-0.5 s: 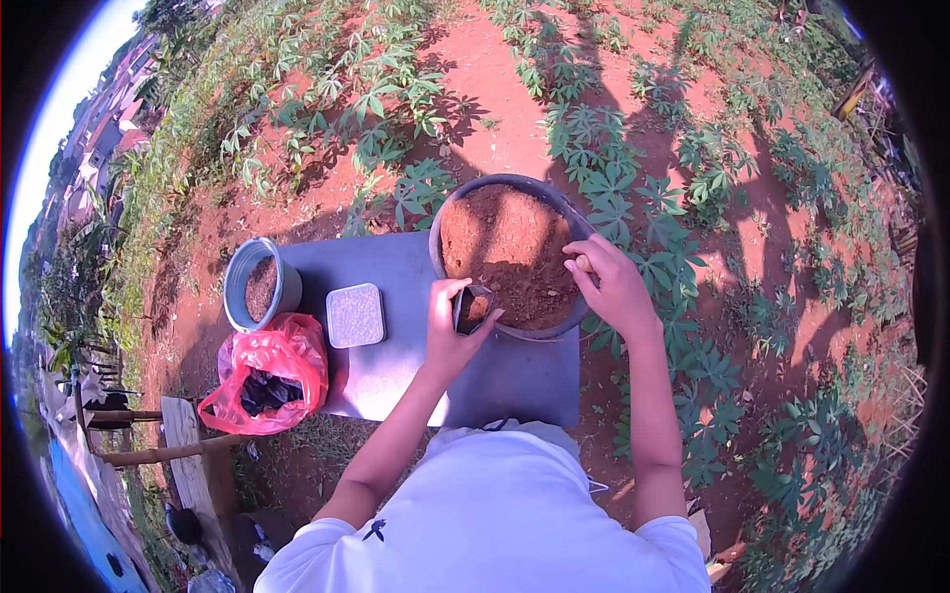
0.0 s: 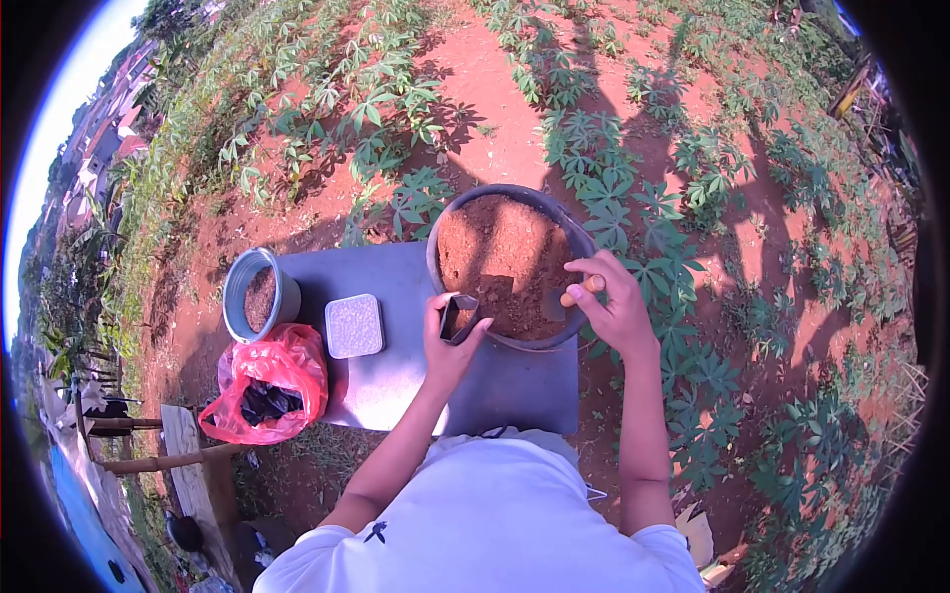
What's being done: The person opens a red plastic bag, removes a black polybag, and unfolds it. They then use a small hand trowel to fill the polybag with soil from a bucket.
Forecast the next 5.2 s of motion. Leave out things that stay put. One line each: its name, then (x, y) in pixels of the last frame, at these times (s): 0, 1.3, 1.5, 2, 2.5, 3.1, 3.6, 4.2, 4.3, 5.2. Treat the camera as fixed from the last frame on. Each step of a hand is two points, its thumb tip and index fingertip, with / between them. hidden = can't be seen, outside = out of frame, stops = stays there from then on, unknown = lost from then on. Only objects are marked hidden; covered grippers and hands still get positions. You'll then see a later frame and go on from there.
small black polybag: (459, 319) (461, 312) (462, 308) (455, 308) (454, 312) (469, 314) (484, 318) (501, 320) stops
small trowel with wooden handle: (572, 295) (526, 318) (528, 320) (536, 324) (543, 327) (572, 304) (550, 314) (534, 312) (533, 309) (525, 315)
left hand: (487, 322)/(458, 298) (484, 318)/(458, 290) (488, 310)/(462, 282) (480, 312)/(455, 289) (479, 316)/(454, 294) (491, 321)/(466, 292) (501, 328)/(483, 289) (512, 333)/(501, 290) (513, 328)/(500, 291) (518, 334)/(502, 295)
right hand: (569, 287)/(572, 269) (548, 328)/(550, 320) (552, 326)/(553, 320) (564, 326)/(563, 324) (580, 328)/(576, 324) (613, 308)/(606, 303) (596, 309)/(589, 306) (554, 312)/(564, 300) (552, 310)/(563, 296) (533, 307)/(552, 301)

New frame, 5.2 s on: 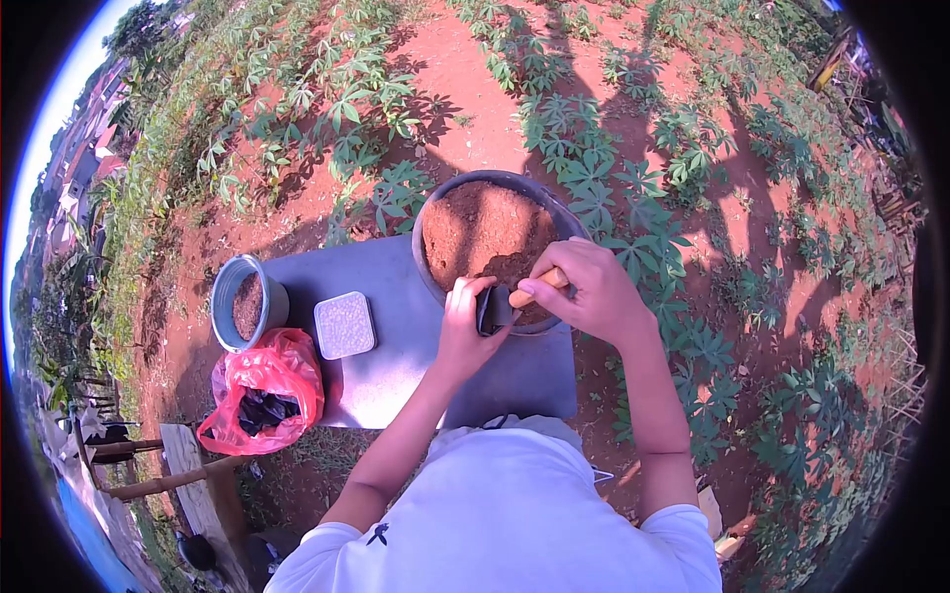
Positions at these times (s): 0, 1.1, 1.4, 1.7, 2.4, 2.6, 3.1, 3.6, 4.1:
small black polybag: (491, 311) (463, 310) (442, 317) (439, 318) (388, 314) (381, 316) (376, 324) (393, 327) (409, 328)
small trowel with wooden handle: (518, 298) (553, 257) (541, 279) (506, 236) (463, 238) (470, 250) (538, 277) (542, 315) (523, 295)
left hand: (511, 319)/(492, 281) (487, 315)/(457, 285) (464, 318)/(434, 292) (462, 318)/(430, 292) (411, 314)/(382, 290) (404, 316)/(376, 291) (400, 326)/(374, 303) (415, 327)/(389, 304) (430, 326)/(403, 303)
right hand: (526, 289)/(544, 282) (582, 264)/(586, 250) (566, 298)/(566, 278) (535, 255)/(531, 236) (501, 255)/(479, 239) (507, 270)/(485, 255) (560, 303)/(559, 280) (561, 328)/(563, 316) (534, 304)/(537, 300)

